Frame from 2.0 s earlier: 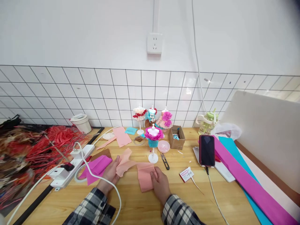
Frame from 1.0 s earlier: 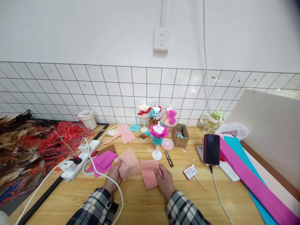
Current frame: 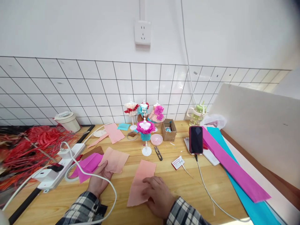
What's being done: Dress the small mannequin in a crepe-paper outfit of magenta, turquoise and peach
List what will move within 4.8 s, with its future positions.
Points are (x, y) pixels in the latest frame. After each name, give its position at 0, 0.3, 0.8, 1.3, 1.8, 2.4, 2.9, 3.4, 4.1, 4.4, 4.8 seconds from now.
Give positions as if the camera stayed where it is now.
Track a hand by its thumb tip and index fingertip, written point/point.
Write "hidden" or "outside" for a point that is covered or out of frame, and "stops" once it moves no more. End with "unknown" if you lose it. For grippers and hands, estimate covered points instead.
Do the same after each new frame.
long peach crepe paper strip: (142, 182) (133, 180) (136, 178) (138, 176) (139, 177) (141, 171) (125, 187) (127, 164) (133, 172) (135, 175) (131, 174)
peach crepe paper sheet: (114, 161) (126, 157) (109, 177) stops
left hand: (109, 163)/(111, 155) (123, 156)/(125, 152) (133, 161)/(133, 168) (135, 167)/(137, 161) (138, 167)/(139, 162) (128, 160)/(129, 168) (133, 171)/(134, 177) (123, 160)/(126, 153) (135, 171)/(133, 153) (128, 161)/(131, 162) (118, 156)/(120, 154)
right hand: (150, 203)/(141, 197) (138, 178)/(135, 179) (139, 163)/(138, 163) (144, 158)/(144, 158) (144, 159)/(145, 158) (150, 158)/(148, 156) (122, 202)/(120, 203) (144, 160)/(140, 167) (137, 173)/(139, 153) (136, 174)/(138, 159) (136, 182)/(132, 165)

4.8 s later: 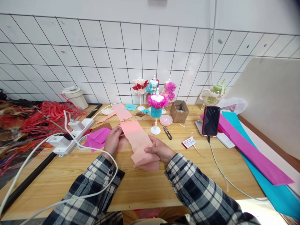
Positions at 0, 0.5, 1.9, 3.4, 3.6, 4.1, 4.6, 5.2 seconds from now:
long peach crepe paper strip: (140, 146) (141, 152) (147, 146) (139, 155) (137, 154) (139, 153) stops
small black thread snips: (168, 133) (168, 133) (168, 133) (168, 135) (167, 133) (157, 146) (155, 146) (154, 144)
left hand: (126, 129)/(128, 128) (113, 128)/(113, 122) (145, 151)/(148, 146) (140, 147)/(142, 140) (140, 145)/(140, 136) (142, 145)/(142, 134) stops
right hand: (146, 152)/(141, 138) (149, 157)/(141, 151) (155, 132)/(151, 134) (173, 136)/(171, 135) (168, 137)/(167, 138) (155, 139)/(158, 151) (155, 139)/(158, 151) (154, 140)/(154, 149)

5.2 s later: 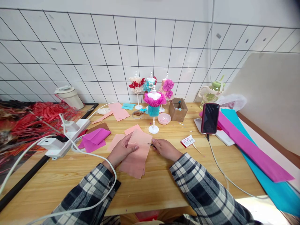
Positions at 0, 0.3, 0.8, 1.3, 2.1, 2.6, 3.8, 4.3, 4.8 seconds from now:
left hand: (140, 146)/(139, 132) (134, 140)/(138, 131) (138, 143)/(135, 130) (138, 142)/(134, 128) (139, 143)/(134, 128) (138, 142)/(133, 128) (140, 144)/(133, 128) (141, 145)/(134, 129) (141, 146)/(134, 129)

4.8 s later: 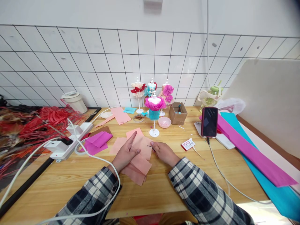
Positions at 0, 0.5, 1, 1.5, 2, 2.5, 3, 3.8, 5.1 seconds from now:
long peach crepe paper strip: (140, 163) (140, 163) (140, 164) (140, 164) (141, 165) (141, 166) (142, 167) (144, 169) (143, 170)
left hand: (142, 149)/(136, 132) (142, 150)/(136, 132) (142, 150)/(136, 132) (143, 150)/(135, 132) (144, 151)/(136, 131) (144, 152)/(138, 132) (145, 153)/(139, 132) (148, 155)/(140, 133) (142, 147)/(137, 134)

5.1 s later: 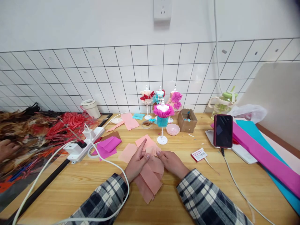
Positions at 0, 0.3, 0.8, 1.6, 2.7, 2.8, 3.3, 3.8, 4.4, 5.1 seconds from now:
left hand: (150, 153)/(145, 139) (151, 154)/(146, 139) (151, 156)/(147, 141) (148, 154)/(145, 141) (152, 159)/(144, 138) (152, 159)/(144, 138) (153, 161)/(145, 139) (155, 162)/(146, 138) stops
right hand: (157, 151)/(158, 162) (157, 151)/(156, 161) (157, 151)/(156, 159) (163, 146)/(163, 157) (159, 150)/(160, 158) stops

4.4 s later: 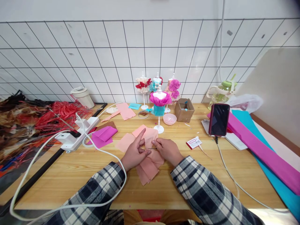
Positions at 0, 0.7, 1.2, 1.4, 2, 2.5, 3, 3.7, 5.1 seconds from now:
long peach crepe paper strip: (149, 166) (149, 166) (149, 166) (149, 165) (150, 166) (138, 148) (107, 124) hidden hidden
peach crepe paper sheet: (125, 142) (125, 142) (125, 142) (125, 142) (125, 142) (125, 142) (125, 142) (136, 144) (146, 141)
small peach crepe paper cutout: (150, 137) (151, 137) (151, 137) (151, 136) (151, 137) (152, 136) (149, 141) (146, 144) hidden
small black thread snips: (153, 148) (154, 148) (154, 148) (154, 147) (154, 148) (164, 143) (173, 140) stops
left hand: (152, 152)/(144, 129) (151, 151)/(143, 129) (151, 150)/(144, 129) (151, 150)/(144, 129) (151, 151)/(146, 130) (127, 129)/(121, 120) (100, 121)/(86, 116) (136, 134)/(135, 125) (141, 138)/(141, 136)
right hand: (153, 141)/(156, 147) (155, 140)/(157, 146) (155, 139)/(157, 146) (156, 139)/(158, 146) (155, 140)/(158, 145) (165, 136)/(166, 137) (152, 133)/(150, 130) (150, 144)/(145, 144) (155, 135)/(154, 135)

